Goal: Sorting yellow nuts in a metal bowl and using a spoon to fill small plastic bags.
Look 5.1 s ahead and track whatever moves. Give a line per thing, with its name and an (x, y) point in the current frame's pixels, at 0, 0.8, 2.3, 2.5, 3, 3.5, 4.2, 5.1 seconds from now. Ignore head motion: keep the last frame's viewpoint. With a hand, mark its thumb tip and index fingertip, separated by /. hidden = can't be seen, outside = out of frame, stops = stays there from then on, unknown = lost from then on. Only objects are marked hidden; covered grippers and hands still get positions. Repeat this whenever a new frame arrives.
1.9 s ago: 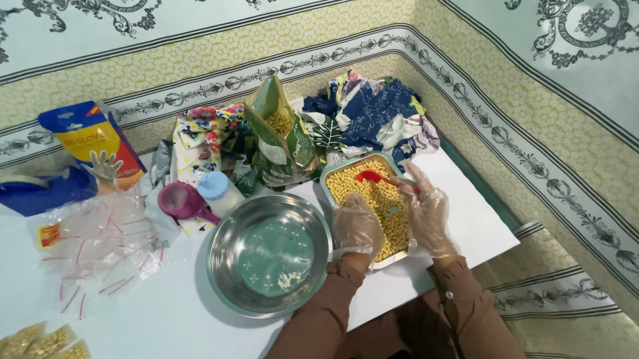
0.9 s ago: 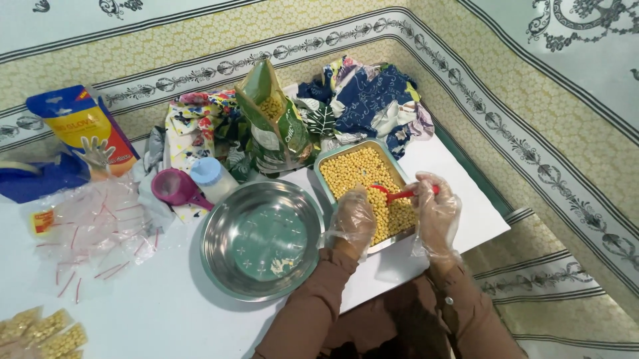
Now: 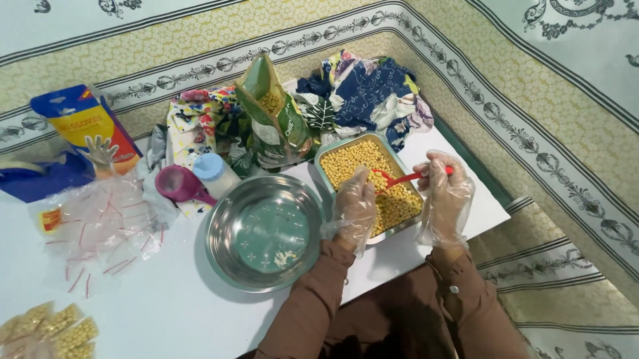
red plastic spoon: (403, 178) (256, 206) (390, 190) (399, 188) (405, 182) (406, 182) (401, 173) (241, 199)
left hand: (371, 179)/(367, 168) (236, 220)/(232, 204) (372, 200)/(369, 192) (368, 193)/(362, 182) (369, 193)/(365, 180) (373, 184)/(367, 179) (363, 173)/(363, 172) (213, 218)/(224, 206)
right hand: (435, 158)/(429, 156) (283, 193)/(273, 198) (398, 184)/(388, 192) (433, 170)/(421, 175) (446, 160)/(435, 163) (441, 158)/(433, 161) (437, 146)/(427, 148) (264, 192)/(263, 198)

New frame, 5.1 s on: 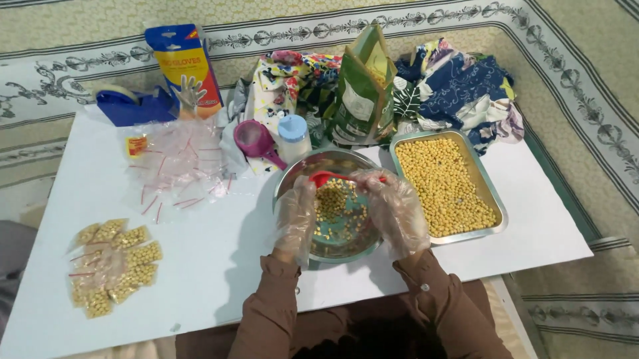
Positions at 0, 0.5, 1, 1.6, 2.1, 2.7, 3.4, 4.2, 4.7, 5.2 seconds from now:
red plastic spoon: (341, 177) (398, 176) (498, 178) (481, 196) (476, 200) (499, 195) (497, 186) (340, 195) (403, 177) (483, 187)
left hand: (291, 187)/(299, 178) (327, 188)/(319, 165) (440, 188)/(436, 169) (448, 213)/(437, 185) (438, 211)/(429, 205) (448, 180)/(442, 176) (440, 177)/(436, 167) (308, 195)/(310, 184) (327, 199)/(320, 193) (438, 220)/(430, 199)
right hand: (366, 176)/(363, 180) (443, 165)/(435, 163) (528, 174)/(520, 174) (497, 198)/(483, 197) (485, 206)/(477, 207) (549, 183)/(534, 184) (544, 170)/(530, 171) (358, 202)/(353, 204) (435, 191)/(420, 196) (479, 196)/(476, 193)

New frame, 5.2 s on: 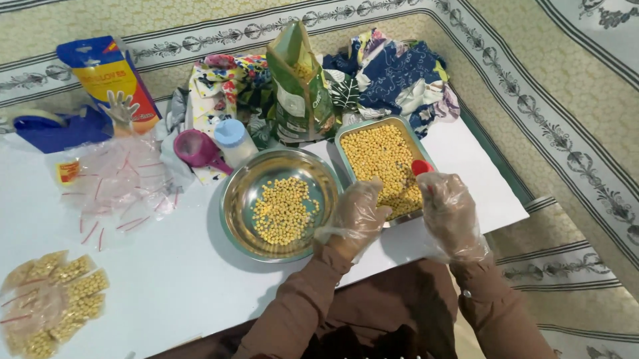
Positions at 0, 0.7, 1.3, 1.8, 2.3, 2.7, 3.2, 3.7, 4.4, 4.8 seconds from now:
red plastic spoon: (423, 172) (430, 178) (429, 174) (426, 169) (426, 170) (405, 158) (293, 175) (373, 150) (415, 158) (434, 161)
left hand: (390, 209)/(380, 189) (398, 184)/(390, 179) (383, 181)/(379, 176) (385, 181)/(381, 175) (393, 169)/(388, 181) (366, 160)/(364, 160) (262, 194)/(260, 175) (320, 185)/(311, 170) (392, 180)/(380, 168) (399, 171)/(390, 164)
right hand: (421, 181)/(418, 179) (463, 158)/(448, 167) (461, 146)/(451, 151) (461, 145)/(450, 150) (463, 149)/(452, 153) (441, 132)/(428, 136) (307, 175)/(306, 176) (406, 142)/(399, 143) (430, 163)/(421, 172) (467, 146)/(457, 150)

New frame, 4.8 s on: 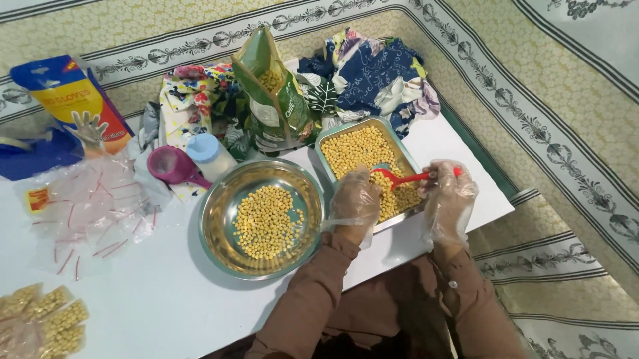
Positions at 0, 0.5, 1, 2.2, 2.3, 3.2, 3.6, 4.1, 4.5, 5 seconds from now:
red plastic spoon: (409, 178) (415, 174) (348, 173) (366, 166) (371, 162) (374, 179) stops
squeeze bottle with blue cap: (211, 158) (211, 158) (211, 158) (211, 158) (211, 158) (211, 158) (211, 158) (210, 160) (183, 155) (234, 193)
left hand: (378, 185)/(368, 178) (375, 172)/(376, 170) (311, 181)/(308, 173) (370, 191)/(355, 162) (376, 186)/(358, 155) (294, 198)/(278, 176) (199, 185)/(162, 164) (225, 161)/(210, 157) (195, 153)/(172, 146) (238, 230)/(216, 191)
right hand: (441, 162)/(431, 167) (448, 158)/(442, 158) (379, 153)/(370, 157) (379, 179)/(375, 185) (372, 185)/(370, 187) (285, 191)/(286, 177) (198, 178)/(209, 143) (225, 172)/(237, 161) (207, 142)/(184, 139) (196, 173)/(228, 157)

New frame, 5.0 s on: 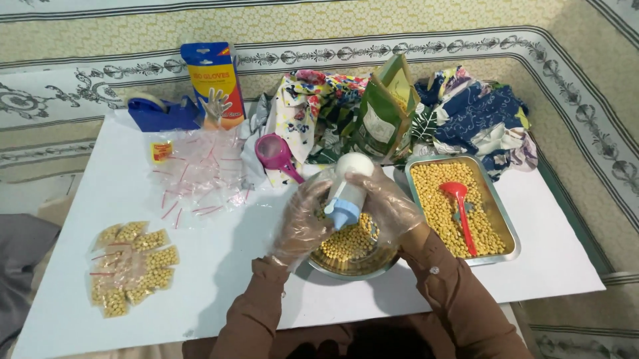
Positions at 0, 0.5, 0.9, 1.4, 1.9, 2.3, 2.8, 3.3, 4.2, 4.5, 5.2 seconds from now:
squeeze bottle with blue cap: (348, 189) (362, 184) (361, 179) (343, 172) (314, 143) (317, 148) stops
left hand: (345, 223)/(337, 183) (334, 207)/(329, 184) (323, 202)/(324, 181) (355, 204)/(333, 160) (326, 141)/(316, 131) (332, 150)/(319, 138) (345, 205)/(330, 185) (338, 210)/(334, 216) (335, 228)/(331, 213) (353, 207)/(364, 211) (347, 220)/(339, 184)
right hand: (334, 164)/(348, 156) (341, 179)/(372, 153) (340, 177)/(374, 145) (344, 148)/(349, 149) (329, 130)/(329, 146) (332, 141)/(329, 151) (327, 229)/(340, 189) (356, 242)/(345, 219) (363, 236)/(354, 215) (359, 234)/(358, 235) (341, 216)/(341, 196)

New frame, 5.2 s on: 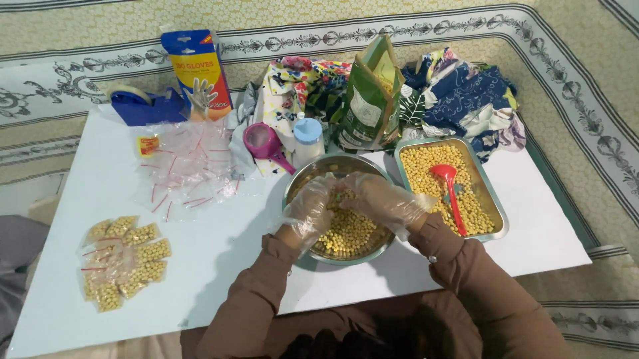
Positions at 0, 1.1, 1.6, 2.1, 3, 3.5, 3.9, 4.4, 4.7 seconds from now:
left hand: (341, 213)/(332, 177) (338, 176)/(336, 183) (332, 197)/(340, 200) (312, 200)/(309, 207) (343, 203)/(347, 210) (326, 193)/(332, 185) (332, 221)/(328, 200) (337, 213)/(335, 213) (317, 207)/(331, 188)
right hand: (333, 210)/(333, 189) (342, 204)/(340, 192) (349, 242)/(358, 203) (338, 219)/(357, 212) (348, 259)/(347, 234) (328, 189)/(339, 190) (342, 243)/(362, 193) (344, 208)/(353, 196) (347, 208)/(345, 204)

